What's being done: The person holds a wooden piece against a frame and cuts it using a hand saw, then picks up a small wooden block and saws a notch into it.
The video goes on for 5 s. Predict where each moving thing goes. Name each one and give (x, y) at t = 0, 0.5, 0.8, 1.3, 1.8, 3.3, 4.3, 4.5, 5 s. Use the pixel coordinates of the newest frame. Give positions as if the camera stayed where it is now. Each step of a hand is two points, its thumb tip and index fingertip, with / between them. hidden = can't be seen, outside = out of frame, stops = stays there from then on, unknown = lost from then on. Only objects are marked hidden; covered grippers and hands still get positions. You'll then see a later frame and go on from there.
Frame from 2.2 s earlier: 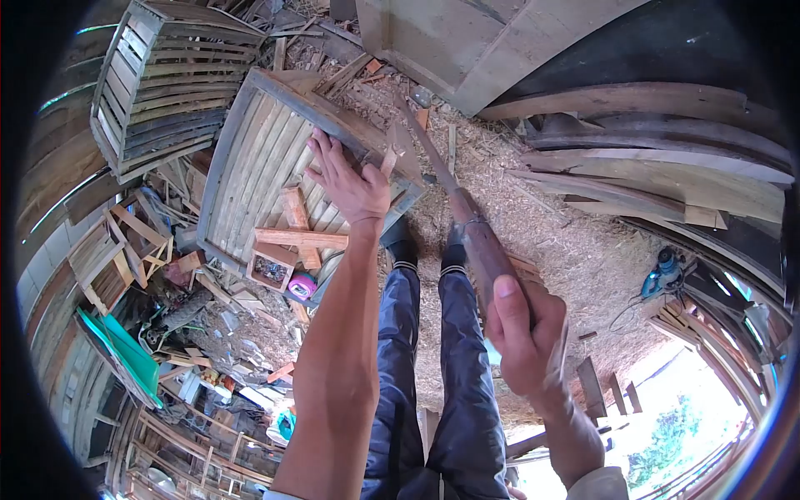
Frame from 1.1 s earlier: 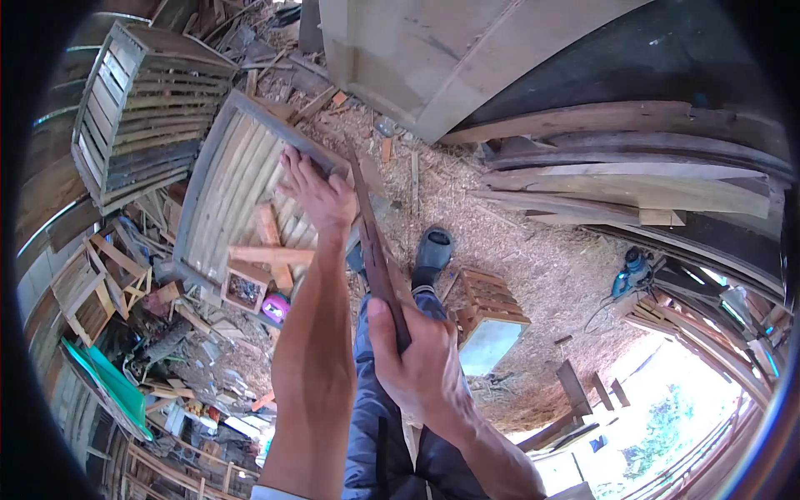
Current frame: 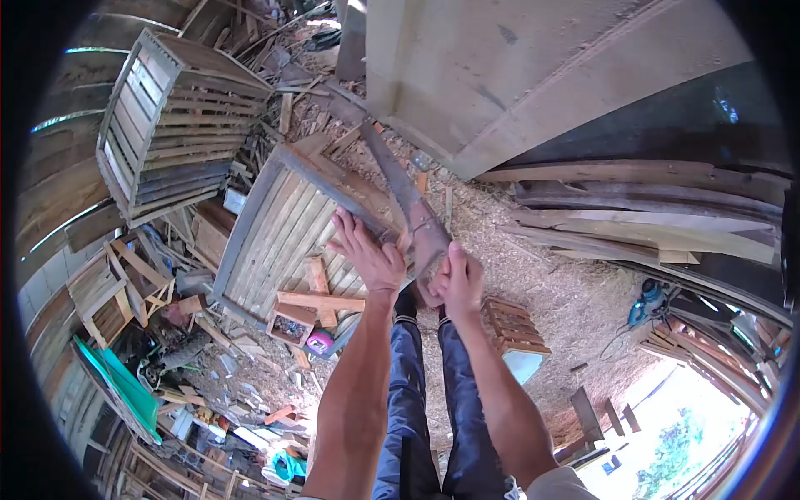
hand saw with wooden handle: (415, 210) (432, 314) (411, 239) (438, 329) (418, 244) (406, 232) (412, 242) (420, 243) (434, 239)
right hand: (455, 243)/(444, 270) (436, 366)/(441, 365) (419, 287)/(422, 289) (438, 394)/(447, 367) (437, 287)/(433, 292) (411, 269)/(408, 281) (440, 294)/(434, 299) (435, 293)/(429, 301) (460, 282)/(454, 312)

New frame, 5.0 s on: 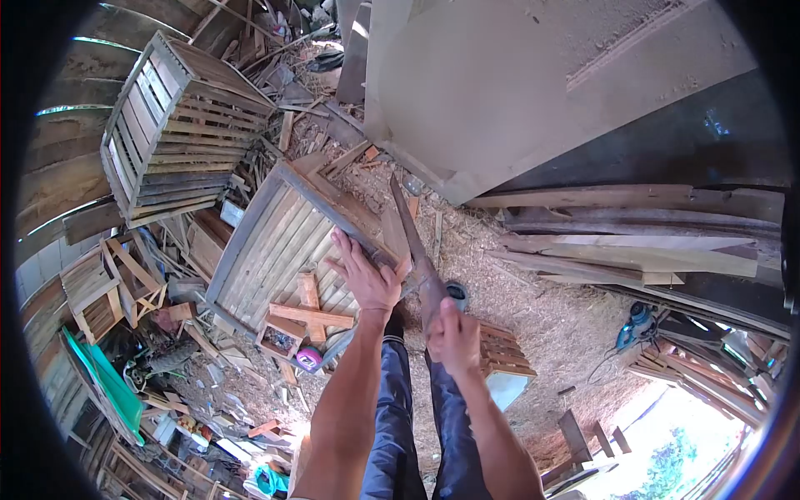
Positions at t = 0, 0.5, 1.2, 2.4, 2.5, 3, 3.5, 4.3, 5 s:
hand saw with wooden handle: (421, 260) (424, 273) (420, 271) (463, 263) (467, 270) (445, 337) (420, 322) (424, 253) (420, 261)
right hand: (445, 301)/(438, 330) (431, 312)/(430, 325) (427, 312)/(424, 325) (489, 294)/(488, 304) (489, 315)/(486, 324) (458, 397)/(460, 405) (426, 384)/(427, 402) (454, 288)/(442, 322) (441, 292)/(429, 314)

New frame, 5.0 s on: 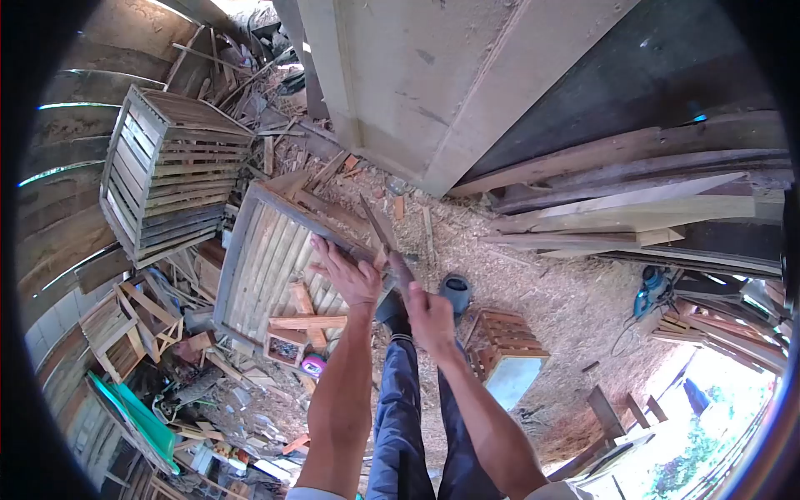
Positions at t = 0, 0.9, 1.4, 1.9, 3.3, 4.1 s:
hand saw with wooden handle: (392, 256) (386, 214) (376, 213) (407, 222) (363, 266) (341, 263)
small light wooden block: (379, 262) (363, 280) (366, 271) (384, 292) (366, 355) (334, 348)
left hand: (365, 253)/(327, 238) (331, 262)/(323, 247) (376, 275)/(361, 257) (384, 296)/(388, 271) (339, 339)/(370, 316) (313, 318)/(325, 290)
right hand: (416, 283)/(411, 307) (390, 261)/(399, 254) (389, 252)/(391, 242) (411, 283)/(415, 265) (380, 339)/(379, 322) (360, 341)/(375, 331)

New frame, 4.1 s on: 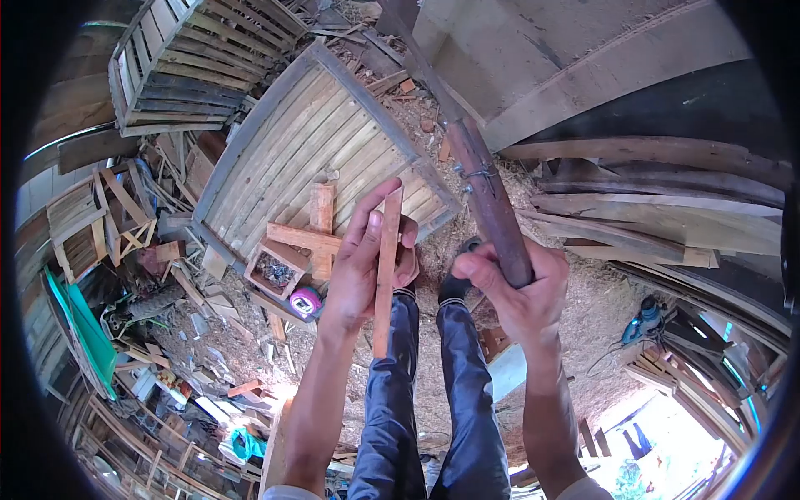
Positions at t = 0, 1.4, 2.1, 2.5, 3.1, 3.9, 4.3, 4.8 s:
hand saw with wooden handle: (462, 135) (461, 171) (471, 207) (479, 212) (487, 211) (455, 214) (448, 213) (442, 201)
small light wooden block: (386, 270) (385, 184) (373, 169) (379, 182) (397, 192) (407, 177) stops
left hand: (371, 213)/(396, 181) (393, 182)/(389, 161) (406, 183)/(412, 163) (408, 195)/(413, 181) (428, 188)/(419, 162) (421, 168)/(403, 148) (428, 164)/(391, 128) (429, 165)/(391, 127)
right hand: (456, 260)/(472, 254) (466, 268)/(484, 273) (492, 259)/(490, 277) (496, 267)/(491, 283) (508, 264)/(504, 279) (467, 273)/(483, 287) (451, 269)/(468, 283) (441, 263)/(457, 281)

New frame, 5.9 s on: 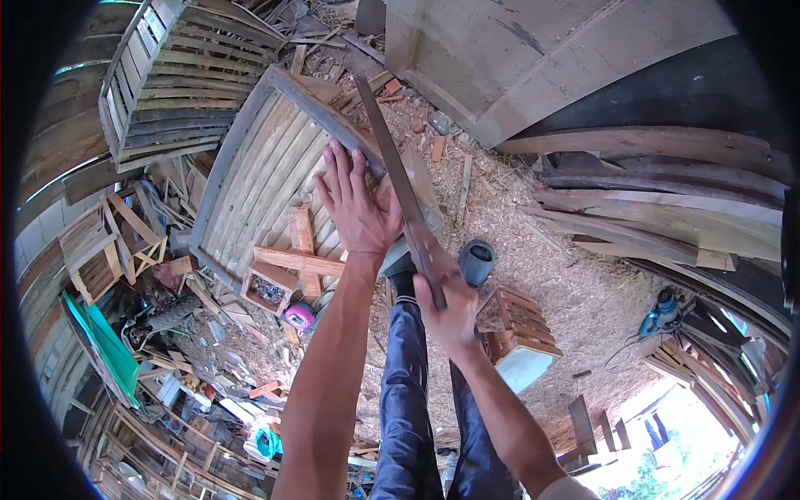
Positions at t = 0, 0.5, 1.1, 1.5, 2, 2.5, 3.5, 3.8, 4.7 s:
hand saw with wooden handle: (412, 220) (409, 209) (428, 246) (424, 245) (432, 260) (420, 236) (419, 236) (423, 252) (425, 261)
right hand: (416, 280)/(432, 296) (415, 278)/(425, 278) (435, 305)/(453, 321) (433, 304)/(446, 319) (437, 312)/(443, 306) (428, 297)/(449, 315) (416, 296)/(435, 316) (422, 308)/(438, 323) (424, 315)/(436, 322)

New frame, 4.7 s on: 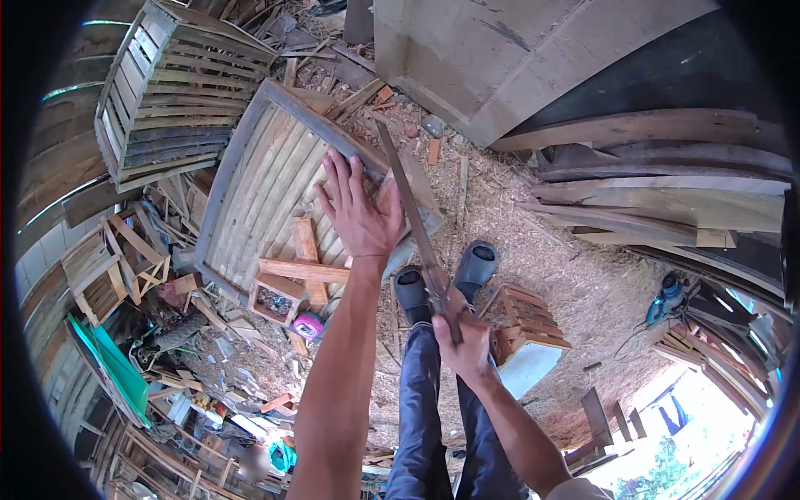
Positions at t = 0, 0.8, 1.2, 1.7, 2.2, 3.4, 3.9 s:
hand saw with wooden handle: (429, 262) (429, 258) (421, 240) (432, 265) (430, 263) (428, 250) (436, 262)
right hand: (432, 315)/(443, 322) (432, 314)/(443, 317) (430, 290)/(437, 291) (435, 311)/(444, 313) (437, 322)/(446, 319) (434, 301)/(445, 308) (440, 313)/(455, 327)

